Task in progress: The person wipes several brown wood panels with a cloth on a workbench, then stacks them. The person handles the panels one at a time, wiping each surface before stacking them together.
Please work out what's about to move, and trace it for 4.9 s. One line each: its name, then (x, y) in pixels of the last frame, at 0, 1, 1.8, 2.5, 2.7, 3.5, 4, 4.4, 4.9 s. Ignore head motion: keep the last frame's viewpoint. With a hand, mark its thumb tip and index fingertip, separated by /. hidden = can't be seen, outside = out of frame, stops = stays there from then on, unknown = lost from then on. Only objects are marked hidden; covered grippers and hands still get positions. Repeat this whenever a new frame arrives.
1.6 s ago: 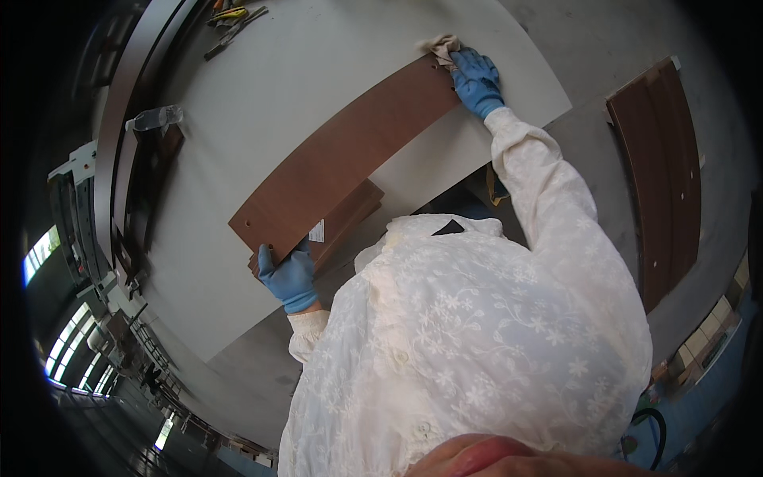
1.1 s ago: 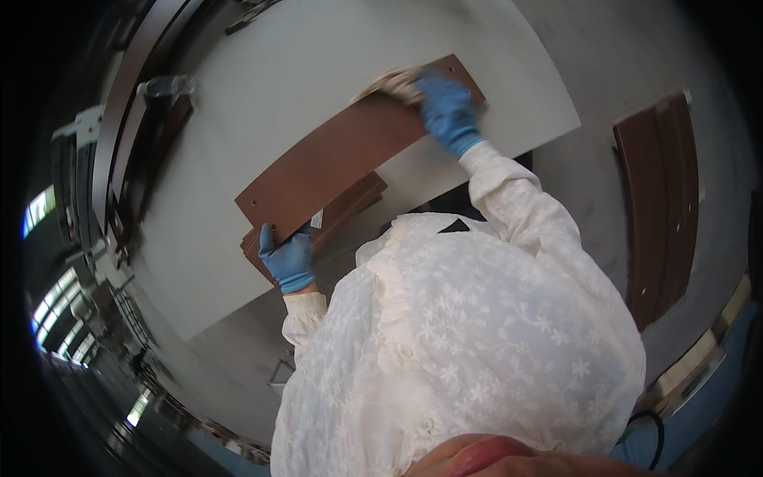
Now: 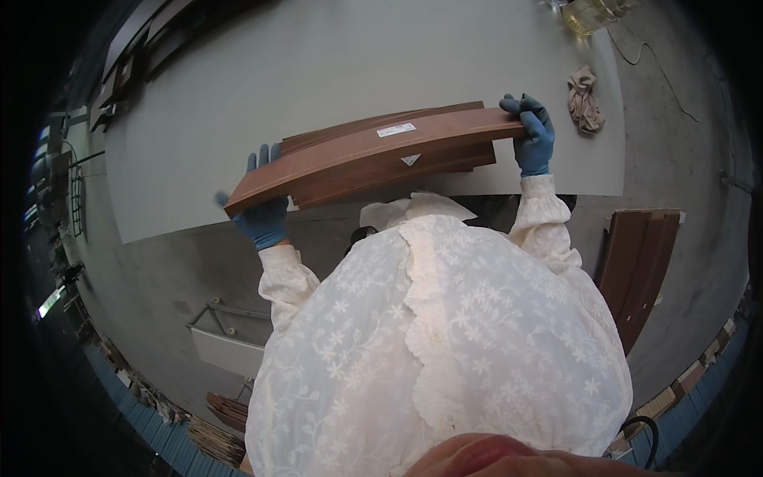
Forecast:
short brown wood panel with label: (376, 141) (368, 157) (368, 187) (365, 192) (364, 197) (346, 195) (368, 212) (419, 271) (409, 263)
stack of short brown wood panels: (393, 179) (393, 179) (359, 156) (356, 159) (351, 161) (342, 147) (372, 139) (450, 209) (453, 220)
left hand: (219, 193)/(254, 151) (300, 211)/(307, 216) (329, 200)/(341, 187) (332, 212)/(344, 198) (333, 215)/(343, 202) (326, 211)/(346, 194) (330, 213)/(351, 194) (401, 274)/(413, 259) (398, 267)/(412, 257)
right hand: (525, 117)/(520, 98) (405, 123)/(406, 90) (348, 170)/(353, 147) (341, 182)/(346, 156) (342, 183)/(348, 153) (366, 184)/(371, 150) (399, 218)/(400, 178) (443, 280)/(456, 252) (425, 279)/(443, 260)

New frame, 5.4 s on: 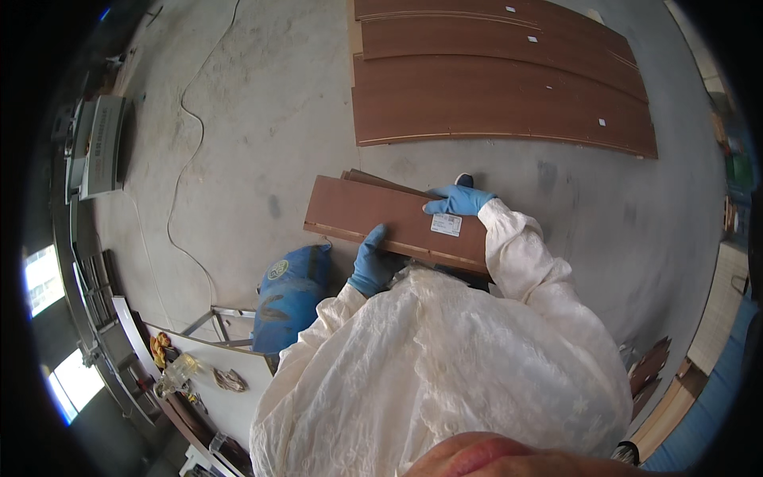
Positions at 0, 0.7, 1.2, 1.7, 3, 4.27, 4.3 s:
short brown wood panel with label: (405, 223) (404, 230) (397, 237) (395, 250) (420, 232) (403, 125) (401, 126)
stack of short brown wood panels: (393, 186) (392, 187) (386, 180) (385, 184) (367, 193) stops
left hand: (380, 228)/(398, 223) (381, 236)/(395, 225) (374, 240)/(389, 226) (366, 247)/(381, 236) (370, 267)/(374, 262) (288, 127)/(294, 125) (281, 127)/(289, 124)
right hand: (425, 211)/(428, 197) (424, 212)/(434, 188) (419, 216)/(431, 188) (413, 230)/(426, 195) (535, 248)/(534, 252) (520, 149)/(531, 159) (520, 149)/(531, 158)

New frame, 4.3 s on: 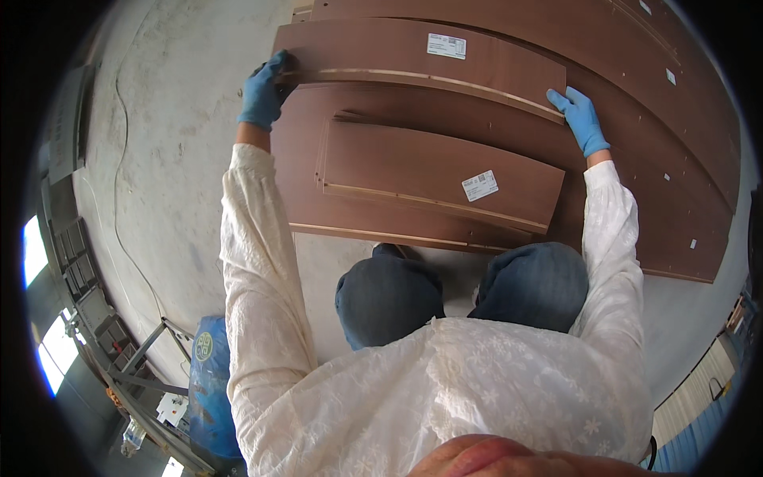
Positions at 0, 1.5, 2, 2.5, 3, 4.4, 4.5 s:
short brown wood panel with label: (424, 54) (598, 201) stops
short brown wood panel with label: (444, 174) (444, 174) (440, 180) (453, 155) (396, 52) (385, 66) (387, 65)
left hand: (276, 56)/(285, 53) (557, 143)/(549, 131) (328, 173)/(307, 170) (331, 162)/(313, 153) (289, 64)/(283, 72) (288, 83)/(284, 83) (287, 85)/(286, 84)
right hand: (548, 92)/(558, 103) (640, 237)/(647, 247) (540, 205)/(545, 213) (564, 189)/(568, 192) (491, 72)/(512, 86) (482, 92)/(500, 90) (481, 92)/(498, 89)

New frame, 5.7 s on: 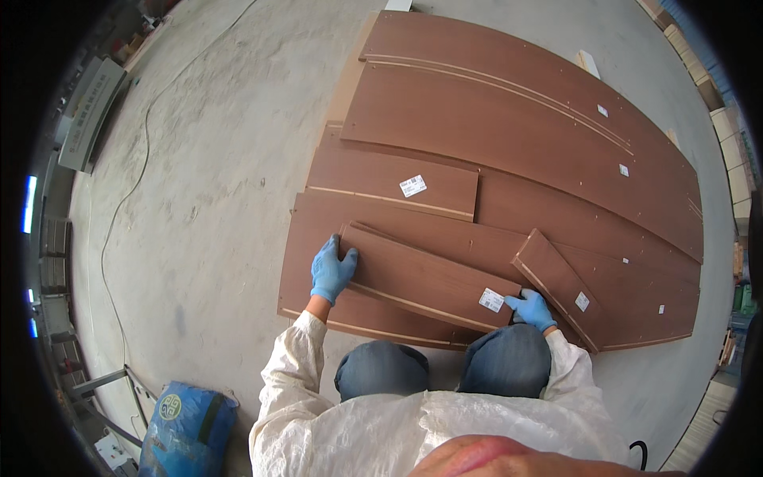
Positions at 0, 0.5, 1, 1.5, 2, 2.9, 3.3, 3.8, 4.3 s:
short brown wood panel with label: (427, 279) (438, 277) (532, 207) (535, 210) (531, 211) (526, 212) (526, 210) (535, 208) (540, 209)
left hand: (355, 250)/(335, 234) (354, 243)/(345, 244) (485, 184)/(467, 184) (497, 199)/(481, 188) (499, 229)/(498, 196) (492, 244)/(490, 209) (474, 229)/(471, 203) (449, 232)/(439, 197) (453, 231)/(443, 197)
right hand: (506, 299)/(512, 302) (527, 291)/(526, 291) (594, 228)/(601, 225) (590, 228)/(598, 224) (584, 235)/(592, 228) (580, 238)/(590, 229) (579, 236)/(590, 226) (516, 227)/(526, 212) (489, 233)/(501, 214)

